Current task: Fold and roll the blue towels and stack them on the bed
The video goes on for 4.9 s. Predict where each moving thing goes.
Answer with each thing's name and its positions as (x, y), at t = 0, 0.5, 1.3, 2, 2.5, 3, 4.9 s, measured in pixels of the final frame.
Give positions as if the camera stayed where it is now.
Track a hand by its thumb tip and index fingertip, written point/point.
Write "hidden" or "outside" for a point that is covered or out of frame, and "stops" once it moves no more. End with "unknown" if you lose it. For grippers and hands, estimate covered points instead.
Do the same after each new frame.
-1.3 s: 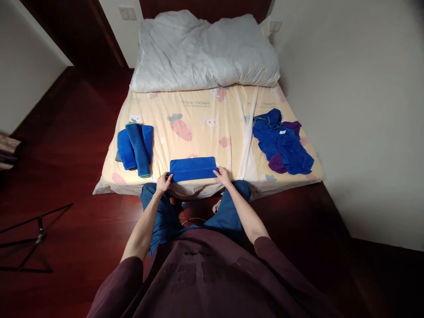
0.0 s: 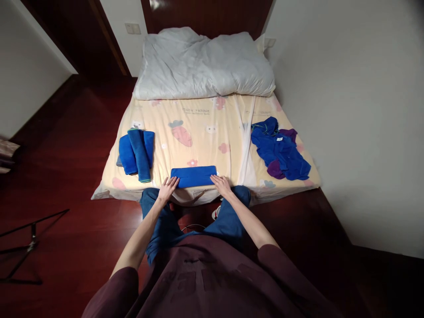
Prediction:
blue towel: (193, 177) (194, 176) (194, 175) (193, 175) (193, 174) (195, 172) (158, 156)
left hand: (172, 186)/(180, 179) (172, 183)/(174, 178) (174, 175)/(171, 167) (179, 185)/(176, 175) (179, 173)/(178, 178) (180, 165)/(179, 168) (154, 148)/(151, 145)
right hand: (216, 182)/(208, 178) (215, 180)/(212, 176) (212, 174)/(214, 164) (211, 177)/(208, 172) (206, 176)/(205, 171) (206, 178)/(204, 170) unknown

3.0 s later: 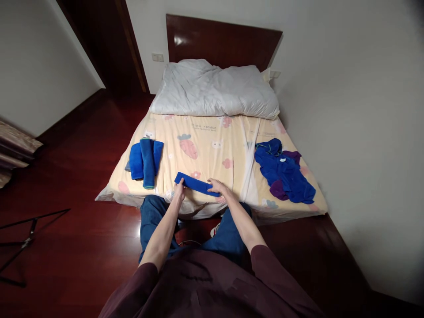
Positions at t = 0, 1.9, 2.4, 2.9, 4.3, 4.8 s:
blue towel: (197, 185) (164, 164) (164, 168) (164, 164) (163, 157) (163, 157)
left hand: (184, 176)/(183, 178) (163, 157)/(160, 154) (163, 160)/(161, 157) (152, 153)/(140, 144) unknown

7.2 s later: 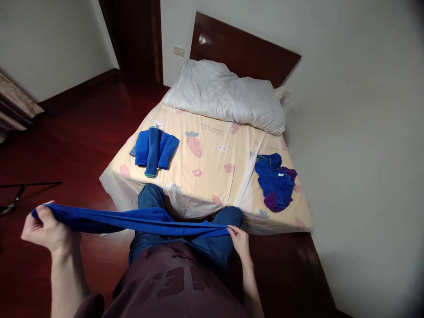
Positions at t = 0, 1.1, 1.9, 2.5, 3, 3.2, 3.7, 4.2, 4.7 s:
blue towel: (142, 223) (219, 182) (228, 150) (220, 171) (217, 175) stops
left hand: (100, 183)/(99, 184) (156, 151)/(151, 153) unknown
right hand: (229, 226)/(227, 226) (300, 201)/(301, 203) (300, 162)/(301, 162) (264, 200)/(262, 199) (263, 207)/(260, 206) (262, 208)/(259, 207) (263, 210)/(260, 207) (237, 169)/(237, 165) (207, 179)/(208, 172)

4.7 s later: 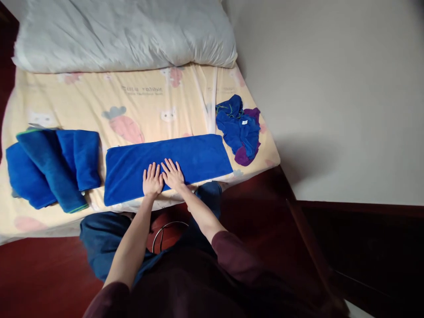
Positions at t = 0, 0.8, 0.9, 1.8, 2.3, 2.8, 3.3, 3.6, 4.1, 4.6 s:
left hand: (162, 175)/(160, 164) (128, 188)/(117, 177) (123, 192)/(110, 181) (165, 166)/(163, 154) (166, 159)/(163, 149) (127, 158)/(116, 150) (124, 156)/(109, 147) stops
right hand: (163, 173)/(161, 162) (209, 162)/(210, 154) (214, 162)/(217, 153) (178, 160)/(178, 149) (169, 157)/(167, 147) (194, 145)/(195, 136) (209, 139)/(212, 132) (214, 139)/(216, 132) (217, 139)/(217, 132) unknown

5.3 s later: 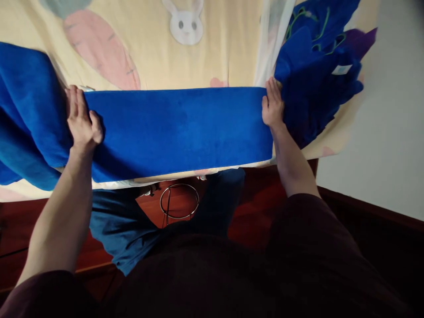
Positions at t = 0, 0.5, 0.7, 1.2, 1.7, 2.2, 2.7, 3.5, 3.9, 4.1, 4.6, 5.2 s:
blue towel: (185, 132) (185, 132) (185, 132) (185, 132) (185, 132) (185, 132) (185, 132) (181, 136) (183, 138) (184, 138) (187, 142) (237, 190)
left hand: (100, 113)/(77, 94) (122, 167)/(101, 148) (125, 204)/(109, 188) (123, 223)/(125, 209) (119, 231)/(124, 217) (124, 227)/(130, 217) (151, 155)/(157, 146) (183, 94)/(183, 90) (179, 86)/(182, 81) (178, 84)/(182, 81) (178, 81)/(184, 78) unknown
right hand: (265, 96)/(265, 84) (256, 130)/(265, 112) (241, 168)/(245, 156) (227, 196)/(226, 184) (203, 199)/(202, 186) (179, 190)/(186, 171) (184, 179)/(187, 164) (183, 181)/(187, 164) (185, 184)/(185, 168) (185, 185)/(186, 170) (190, 189)/(189, 175) unknown

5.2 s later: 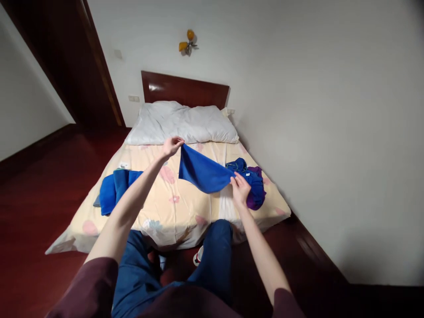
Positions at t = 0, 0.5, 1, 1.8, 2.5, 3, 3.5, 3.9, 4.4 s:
blue towel: (204, 172) (185, 162) (188, 185) (184, 197) (182, 193) (181, 196) (182, 200) stops
left hand: (184, 142)/(183, 143) (151, 129)/(147, 125) (148, 167)/(145, 162) (159, 166)/(156, 161) (160, 211)/(160, 204) (160, 211)/(157, 212) (158, 222)/(156, 222) (163, 205)/(160, 209) (164, 180)/(163, 183)
right hand: (232, 177)/(233, 172) (224, 138)/(225, 137) (230, 178)/(231, 173) (214, 170)/(216, 168) (200, 207)/(203, 207) (200, 211)/(204, 209) (201, 219)/(203, 217) (198, 206)/(202, 208) (195, 180)/(197, 184)

